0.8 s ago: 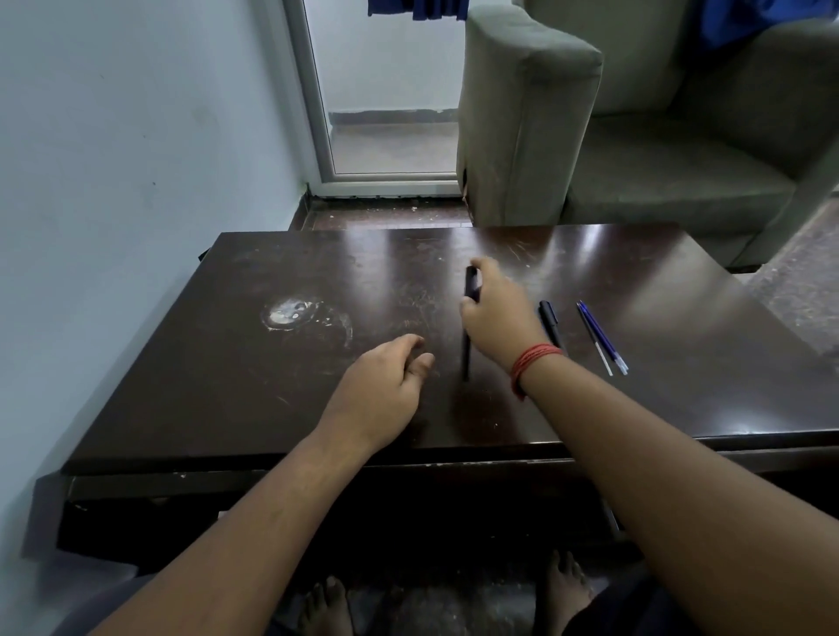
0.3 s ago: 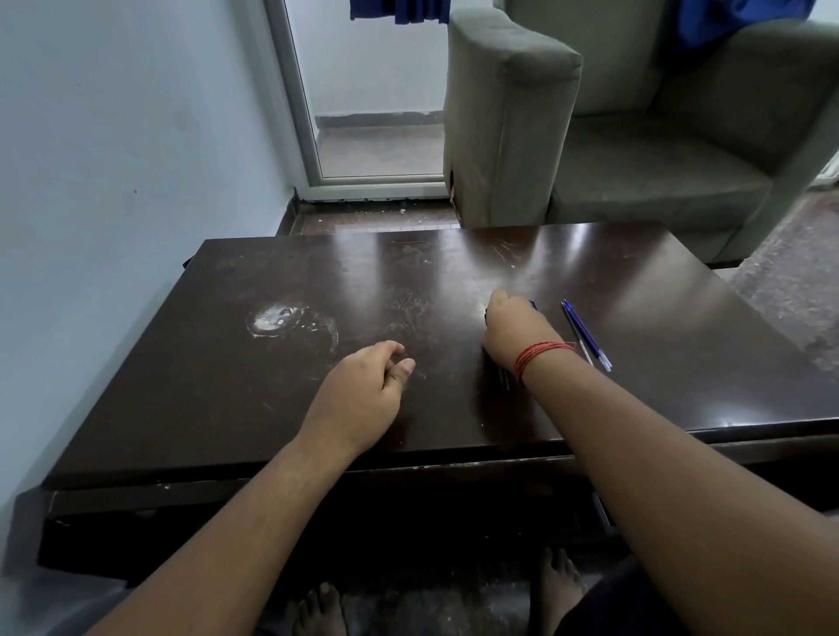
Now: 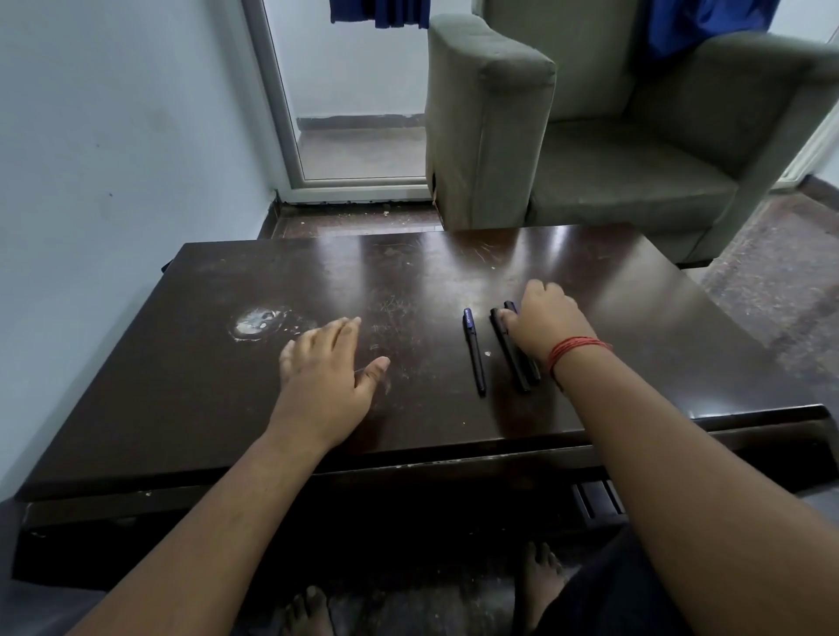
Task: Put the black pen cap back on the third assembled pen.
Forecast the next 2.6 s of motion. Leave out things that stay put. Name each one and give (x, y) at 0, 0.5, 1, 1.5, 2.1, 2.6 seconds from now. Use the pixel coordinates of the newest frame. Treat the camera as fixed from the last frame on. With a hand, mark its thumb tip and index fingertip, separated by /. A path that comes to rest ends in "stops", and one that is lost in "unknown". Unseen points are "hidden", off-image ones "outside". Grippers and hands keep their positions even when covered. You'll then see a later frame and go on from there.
black pen: (475, 351) (464, 336) (329, 347) (316, 343) stops
black pen: (509, 350) (471, 323) (326, 331) (332, 341) stops
black pen with blue top: (524, 348) (484, 314) (348, 320) (353, 339) stops
bunch of blue pen refills: (560, 334) (560, 334) (560, 334) (560, 334) (539, 325) (440, 335)
left hand: (379, 356)/(355, 319) (382, 355)/(350, 308) (324, 362)/(314, 324) (316, 367)/(323, 333) (381, 368)/(371, 327) (380, 364)/(369, 323)
right hand: (502, 310)/(528, 298) (465, 347)/(486, 323) (340, 354)/(359, 328) (398, 318)/(414, 310) (549, 336)/(551, 325) (445, 346)/(451, 344)

